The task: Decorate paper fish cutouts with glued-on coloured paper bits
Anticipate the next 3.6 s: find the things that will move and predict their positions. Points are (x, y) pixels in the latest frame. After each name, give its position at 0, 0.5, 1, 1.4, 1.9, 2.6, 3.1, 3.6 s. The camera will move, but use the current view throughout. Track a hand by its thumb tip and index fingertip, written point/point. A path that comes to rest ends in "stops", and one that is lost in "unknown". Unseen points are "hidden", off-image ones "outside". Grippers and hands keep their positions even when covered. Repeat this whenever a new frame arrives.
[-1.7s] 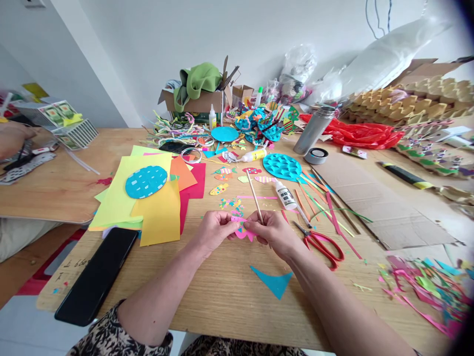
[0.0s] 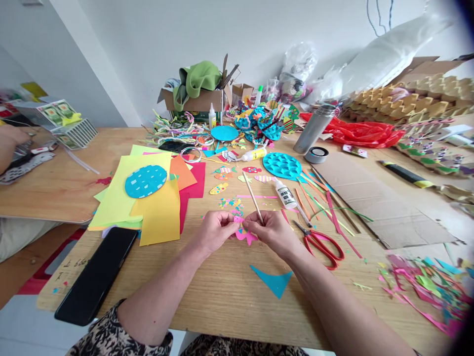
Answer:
thin wooden stick: (253, 198) (253, 198) (253, 197) (256, 194) (256, 196) (251, 199) (253, 198) (263, 192)
left hand: (245, 224)/(242, 230) (244, 223)/(241, 231) (244, 223)/(241, 231) (241, 221)/(237, 229) (239, 215)/(239, 227) (244, 222)/(240, 226) (242, 218)/(240, 224) (237, 214)/(237, 224)
right hand: (242, 224)/(246, 231) (242, 222)/(248, 232) (242, 221)/(248, 232) (244, 215)/(257, 230) (242, 220)/(251, 229) (240, 224)/(248, 233) (239, 224)/(249, 231) (250, 208)/(253, 220)

